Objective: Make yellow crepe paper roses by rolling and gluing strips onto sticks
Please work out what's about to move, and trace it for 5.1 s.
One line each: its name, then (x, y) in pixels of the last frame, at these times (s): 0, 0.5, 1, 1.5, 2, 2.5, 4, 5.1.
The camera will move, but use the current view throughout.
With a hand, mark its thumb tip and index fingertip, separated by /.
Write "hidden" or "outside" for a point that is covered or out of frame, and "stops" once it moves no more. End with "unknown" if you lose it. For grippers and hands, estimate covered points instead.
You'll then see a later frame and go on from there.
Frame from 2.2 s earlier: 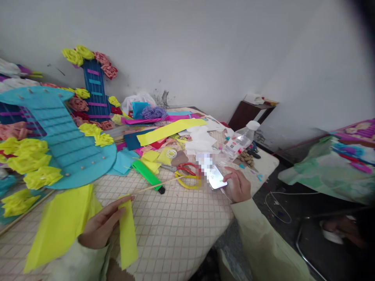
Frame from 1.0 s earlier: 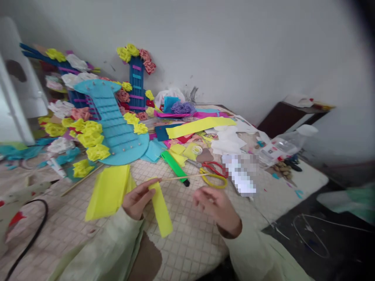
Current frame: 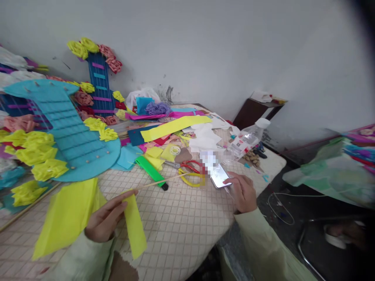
right hand: (235, 181)/(226, 182) (231, 176)/(221, 177) (233, 174)/(224, 170) (231, 173)/(223, 170) (232, 175)/(222, 177) (227, 175)/(220, 167) (222, 177)/(216, 165) (227, 171)/(225, 161)

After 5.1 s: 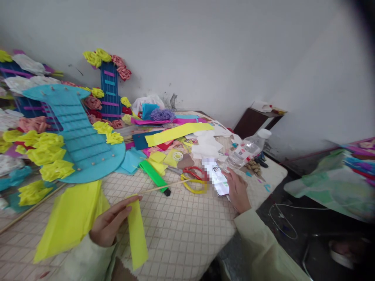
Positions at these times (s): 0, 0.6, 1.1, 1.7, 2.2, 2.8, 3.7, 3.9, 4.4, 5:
right hand: (230, 179)/(227, 169) (220, 168)/(217, 158) (224, 169)/(219, 161) (220, 168)/(216, 159) (235, 188)/(227, 191) (235, 182)/(227, 184) (234, 182)/(225, 186) (230, 184)/(221, 184) (226, 179)/(220, 172) (231, 172)/(226, 166)

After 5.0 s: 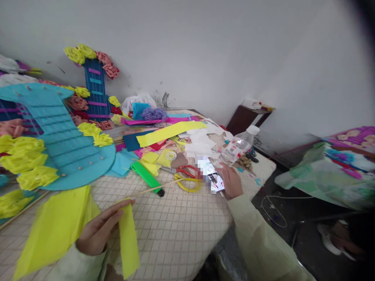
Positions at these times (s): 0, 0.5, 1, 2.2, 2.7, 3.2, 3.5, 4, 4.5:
folded yellow crepe paper strip: (129, 240) (129, 239) hidden (129, 240) (129, 239) (131, 235) (130, 230) (125, 220) (114, 222)
thin wooden stick: (154, 188) (155, 188) hidden (154, 188) (155, 188) (154, 189) (148, 193) (153, 191) (151, 192)
right hand: (224, 169)/(219, 163) (213, 166)/(209, 158) (211, 165)/(207, 158) (230, 185)/(222, 188) (229, 185)/(223, 187) (215, 189)/(224, 167) (170, 195)/(167, 186) (109, 216)/(123, 220) (113, 224)/(126, 230)

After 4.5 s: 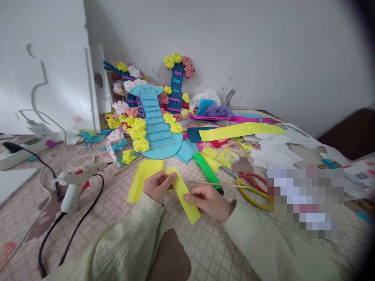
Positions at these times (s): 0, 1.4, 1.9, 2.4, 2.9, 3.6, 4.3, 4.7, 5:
folded yellow crepe paper strip: (184, 195) (196, 213) (195, 214) (195, 211) (194, 220) (192, 211) (189, 203) (197, 189) (202, 181)
thin wooden stick: (218, 184) (228, 186) (229, 186) (227, 185) (225, 185) (230, 186) (234, 187) (243, 188) (250, 190)
left hand: (178, 173)/(173, 178) (200, 197)/(196, 200) (199, 196)/(195, 201) (192, 189)/(192, 190) (190, 186)/(187, 188) (201, 196)/(198, 201) (203, 198)/(199, 205) (205, 203)/(201, 206) (206, 203)/(202, 205)
right hand: (184, 196)/(190, 207) (194, 185)/(195, 187) (193, 185)/(196, 189) (192, 188)/(195, 191) (191, 191)/(192, 195) (195, 184)/(197, 190) (197, 182)/(198, 186) (206, 171)/(205, 176) (214, 165)/(213, 170)

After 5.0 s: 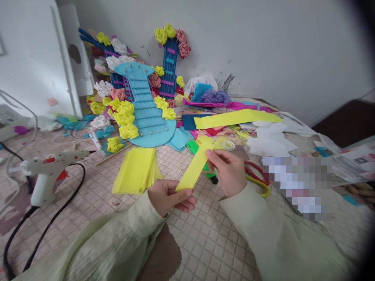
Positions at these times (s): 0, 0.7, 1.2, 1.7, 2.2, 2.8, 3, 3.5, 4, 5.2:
folded yellow crepe paper strip: (195, 169) (173, 153) (158, 167) (156, 164) (148, 155) (165, 130) (164, 132) (167, 134) (154, 122) (158, 129)
thin wooden stick: (246, 177) (240, 173) (216, 173) (221, 179) (234, 183) stops
scissors with red and yellow handles: (251, 174) (251, 174) (251, 174) (243, 172) (256, 162) (319, 113) (251, 107) (225, 135) (201, 158) (202, 156)
left hand: (198, 192)/(194, 194) (162, 159)/(163, 165) (183, 165)/(182, 167) (179, 161)/(179, 162) (181, 155)/(179, 155) (200, 127)/(200, 128) (195, 129)/(194, 128) (194, 131)/(191, 131) (187, 115)/(180, 107) (188, 124)/(182, 118)
right hand: (208, 151)/(207, 157) (203, 156)/(204, 164) (226, 149)/(221, 151) (245, 180)/(240, 166) unknown

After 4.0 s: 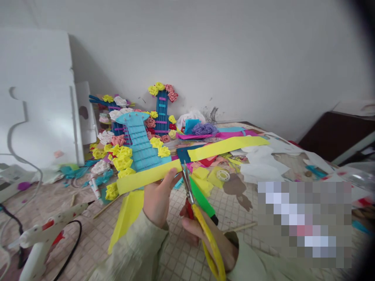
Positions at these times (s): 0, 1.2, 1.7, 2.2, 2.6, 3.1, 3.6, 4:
right hand: (182, 219)/(182, 217) (182, 211)/(189, 218) (183, 211)/(188, 217) (182, 211)/(188, 217) stops

